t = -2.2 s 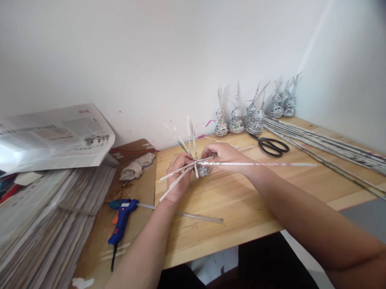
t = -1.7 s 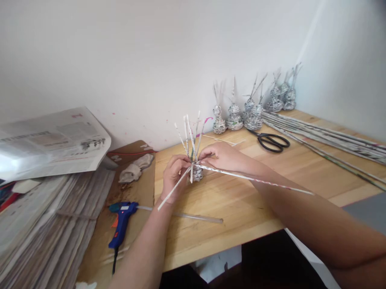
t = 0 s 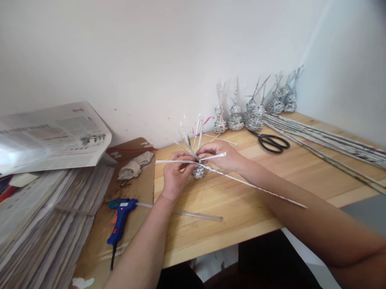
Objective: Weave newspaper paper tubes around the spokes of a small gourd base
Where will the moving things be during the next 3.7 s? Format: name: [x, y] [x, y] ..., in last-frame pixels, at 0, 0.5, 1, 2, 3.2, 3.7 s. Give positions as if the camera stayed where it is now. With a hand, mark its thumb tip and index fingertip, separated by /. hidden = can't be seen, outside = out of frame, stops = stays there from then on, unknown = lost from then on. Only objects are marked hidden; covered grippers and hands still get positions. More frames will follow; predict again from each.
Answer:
right hand: [199, 158]/[196, 160] [197, 159]/[198, 159] [197, 158]/[201, 153] [199, 156]/[198, 146] [198, 153]/[197, 150] [198, 156]/[198, 155]

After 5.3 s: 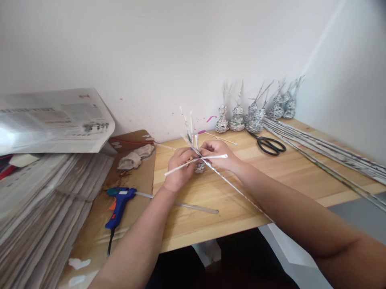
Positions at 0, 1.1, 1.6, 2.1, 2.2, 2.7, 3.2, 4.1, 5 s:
left hand: [200, 159]/[200, 159] [193, 158]/[191, 152] [194, 155]/[188, 156] [191, 155]/[193, 154] [191, 155]/[193, 153] [193, 155]/[193, 152] [192, 155]/[192, 152] [192, 155]/[192, 152] [195, 156]/[194, 149]

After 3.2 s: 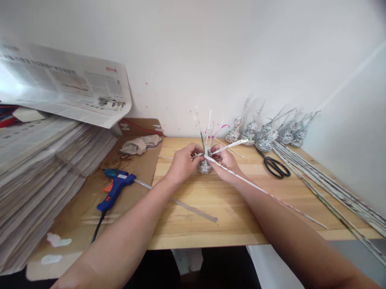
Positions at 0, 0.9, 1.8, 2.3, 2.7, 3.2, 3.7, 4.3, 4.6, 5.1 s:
left hand: [202, 157]/[203, 153] [201, 157]/[202, 153] [204, 159]/[205, 152] [206, 160]/[205, 152] [204, 157]/[202, 160] [204, 157]/[204, 161] [204, 158]/[207, 163] [206, 160]/[210, 161] [202, 154]/[202, 153] [200, 155]/[203, 153]
right hand: [204, 159]/[209, 154] [205, 158]/[213, 155] [208, 155]/[213, 152] [207, 158]/[211, 154] [208, 155]/[210, 153] [210, 153]/[207, 151] [210, 156]/[210, 155] [211, 156]/[214, 155] [208, 157]/[212, 159] [208, 156]/[206, 151]

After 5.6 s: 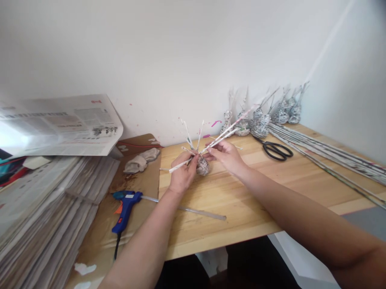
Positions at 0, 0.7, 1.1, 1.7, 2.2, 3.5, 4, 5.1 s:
left hand: [197, 156]/[199, 156] [202, 158]/[202, 160] [201, 160]/[202, 159] [202, 161]/[202, 159] [200, 159]/[200, 161] [200, 160]/[202, 156] [200, 160]/[200, 160] [203, 163]/[203, 164]
right hand: [205, 150]/[207, 148] [205, 152]/[202, 154] [205, 156]/[204, 155] [205, 155]/[205, 159] [206, 155]/[205, 159] [204, 159]/[204, 161] [207, 160]/[205, 158] [206, 153]/[209, 154]

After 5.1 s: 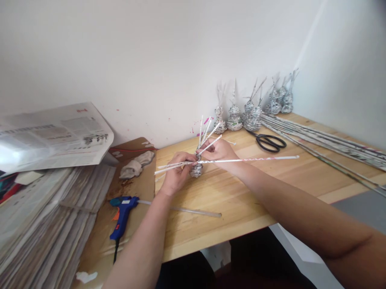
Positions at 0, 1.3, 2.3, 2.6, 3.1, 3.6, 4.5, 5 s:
left hand: [195, 162]/[195, 163] [192, 157]/[191, 154] [191, 158]/[190, 155] [193, 158]/[192, 157] [190, 157]/[191, 156] [197, 160]/[196, 158] [181, 151]/[180, 146] [186, 158]/[183, 144]
right hand: [198, 152]/[201, 153] [196, 160]/[195, 156] [192, 159]/[195, 158] [194, 152]/[196, 155] [196, 157]/[192, 156] [195, 155]/[196, 158] [194, 160]/[190, 160] [194, 159]/[190, 160]

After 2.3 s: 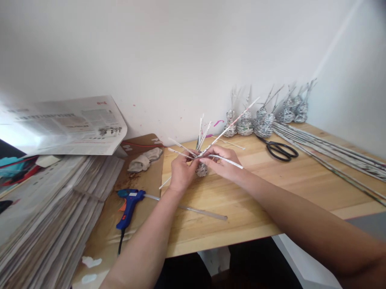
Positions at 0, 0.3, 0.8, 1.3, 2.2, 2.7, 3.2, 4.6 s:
left hand: [200, 158]/[199, 155] [203, 158]/[202, 157] [200, 157]/[200, 157] [206, 161]/[205, 159] [192, 151]/[190, 146] [196, 158]/[194, 144] [196, 153]/[190, 145] [203, 161]/[201, 158]

